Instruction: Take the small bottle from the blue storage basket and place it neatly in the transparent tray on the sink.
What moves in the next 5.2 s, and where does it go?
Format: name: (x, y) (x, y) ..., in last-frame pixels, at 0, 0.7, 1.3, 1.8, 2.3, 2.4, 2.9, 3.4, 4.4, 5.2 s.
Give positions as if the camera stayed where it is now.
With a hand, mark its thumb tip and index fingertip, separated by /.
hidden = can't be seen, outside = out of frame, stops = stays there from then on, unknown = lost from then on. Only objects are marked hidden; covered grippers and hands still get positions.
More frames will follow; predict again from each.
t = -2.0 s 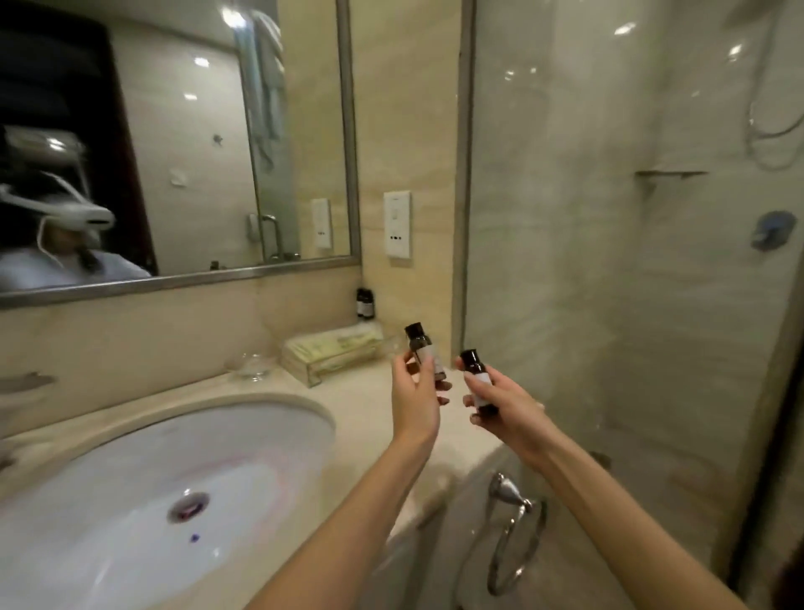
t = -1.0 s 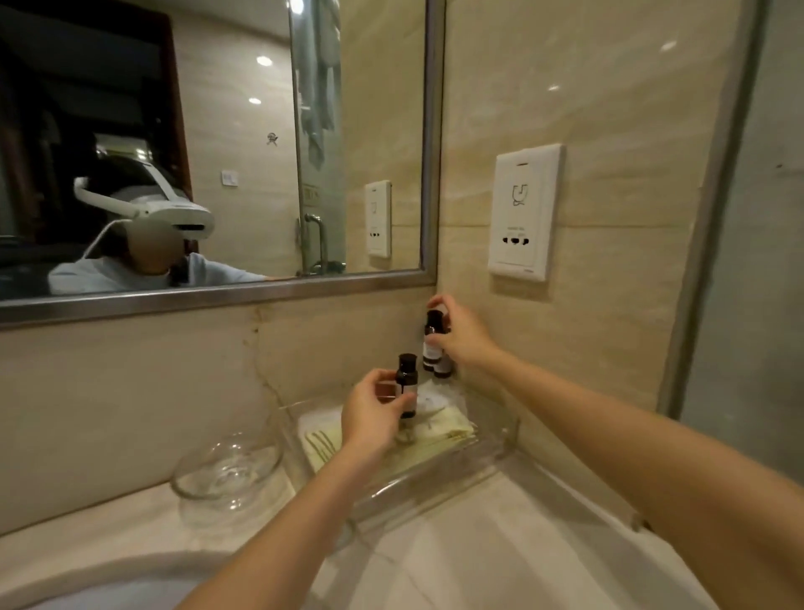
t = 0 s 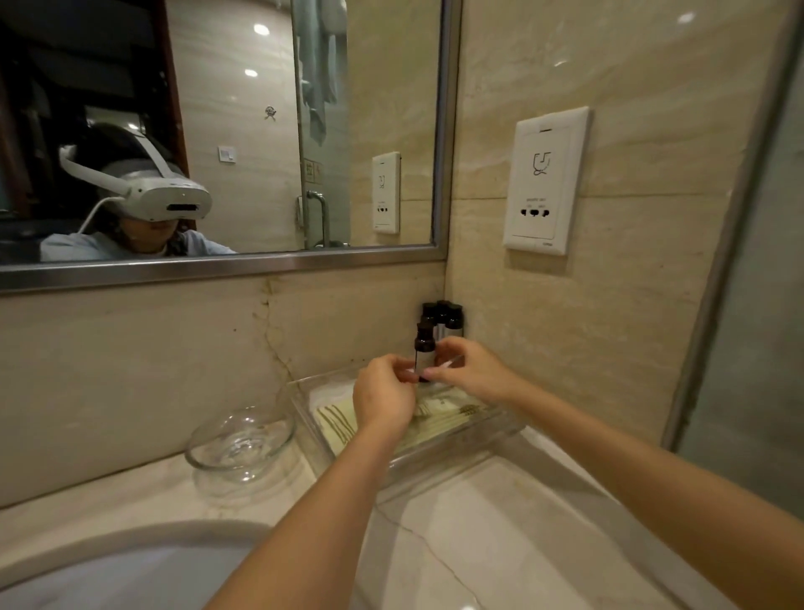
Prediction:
small dark bottle with beige label: (425, 351) (443, 334) stops
left hand: (404, 378)/(414, 361) (396, 385)/(402, 351) (405, 392)/(421, 366) outside unknown
right hand: (417, 370)/(424, 349) (441, 347)/(456, 336) (456, 370)/(457, 362) outside unknown

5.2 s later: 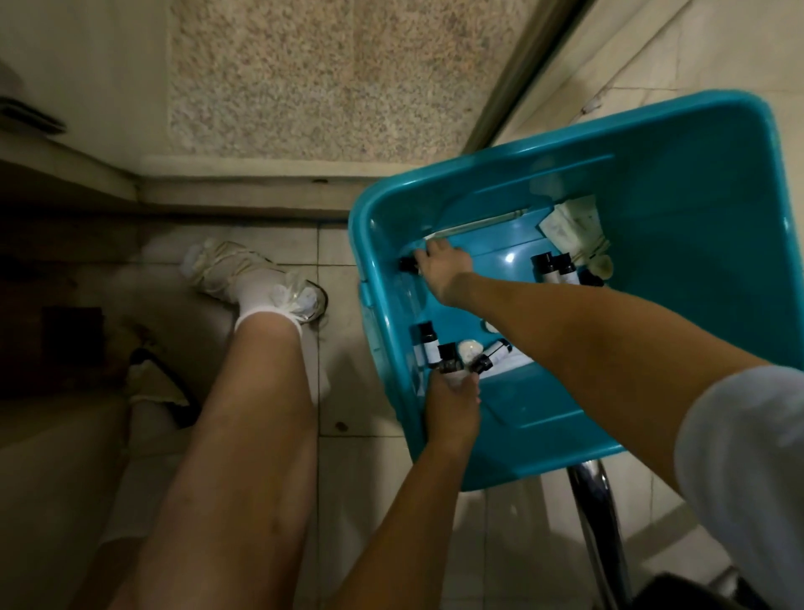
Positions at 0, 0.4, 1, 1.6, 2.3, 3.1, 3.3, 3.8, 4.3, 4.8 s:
small dark bottle with white label: (452, 365) (456, 369) (481, 357) hidden hidden hidden hidden hidden hidden hidden
small dark bottle with beige label: (416, 263) (422, 294) (541, 282) hidden hidden hidden hidden hidden hidden hidden
left hand: (469, 372)/(464, 373) (474, 379)/(467, 378) (528, 377)/(510, 364) unknown
right hand: (434, 271)/(422, 244) (426, 312)/(439, 297) (528, 330)/(523, 286) unknown

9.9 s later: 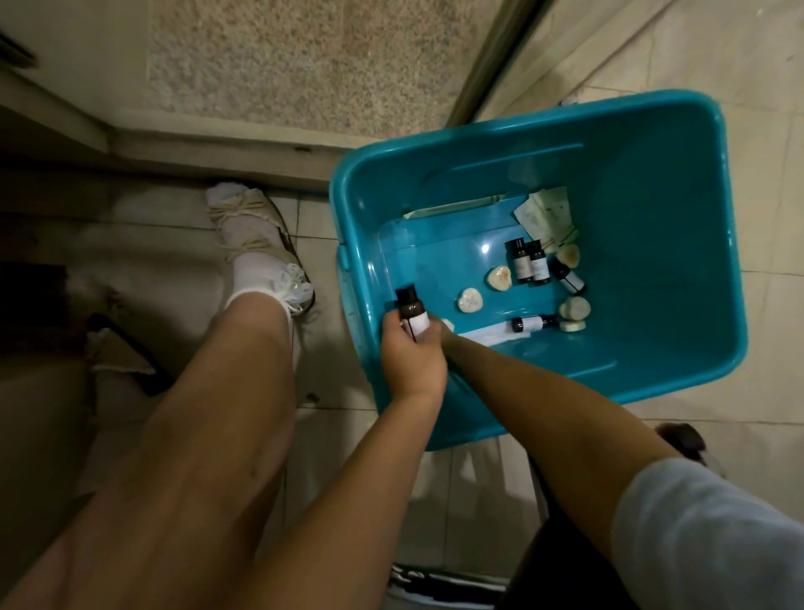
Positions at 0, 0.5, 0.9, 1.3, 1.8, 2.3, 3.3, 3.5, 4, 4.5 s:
small dark bottle with white label: (413, 314) (414, 308) (416, 324) (458, 405) hidden hidden hidden hidden hidden hidden
small dark bottle with white label: (425, 304) (453, 287) (481, 269) (526, 293) hidden hidden hidden hidden hidden hidden
left hand: (431, 320)/(420, 311) (438, 317)/(425, 301) (441, 344)/(421, 311) (508, 432)/(460, 361) unknown

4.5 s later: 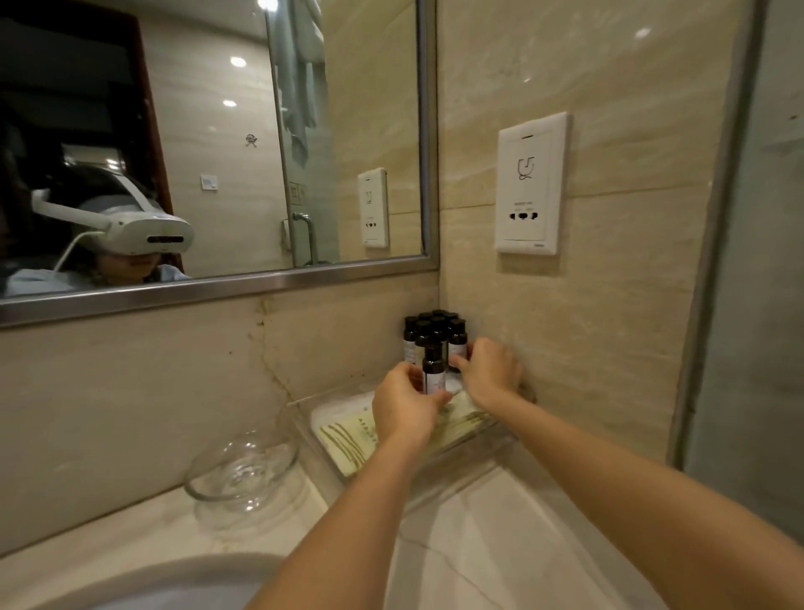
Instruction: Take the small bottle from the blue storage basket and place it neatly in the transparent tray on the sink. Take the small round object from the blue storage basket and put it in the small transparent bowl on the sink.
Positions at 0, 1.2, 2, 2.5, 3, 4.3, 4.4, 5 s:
small dark bottle with white label: (433, 371) (437, 365) (451, 347) stops
left hand: (452, 388)/(429, 375) (422, 385)/(427, 370) (419, 391)/(433, 378) (475, 435)/(488, 417) unknown
right hand: (454, 352)/(466, 356) (429, 368)/(439, 350) (453, 359)/(456, 358) (516, 400)/(512, 392) unknown

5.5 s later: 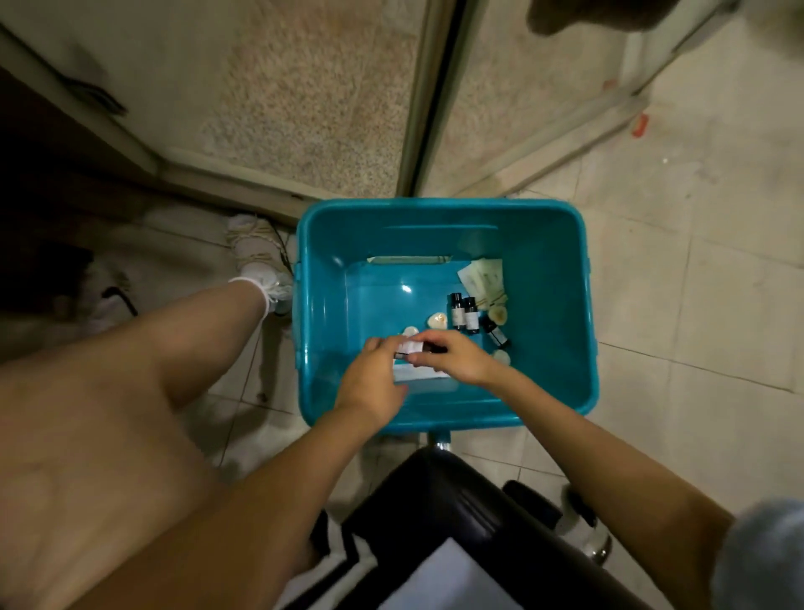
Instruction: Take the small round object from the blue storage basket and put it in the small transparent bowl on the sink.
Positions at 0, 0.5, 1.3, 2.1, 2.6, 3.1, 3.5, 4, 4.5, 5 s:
left hand: (403, 383)/(405, 335) (418, 366)/(405, 326) unknown
right hand: (408, 358)/(406, 352) (395, 348)/(403, 355) unknown

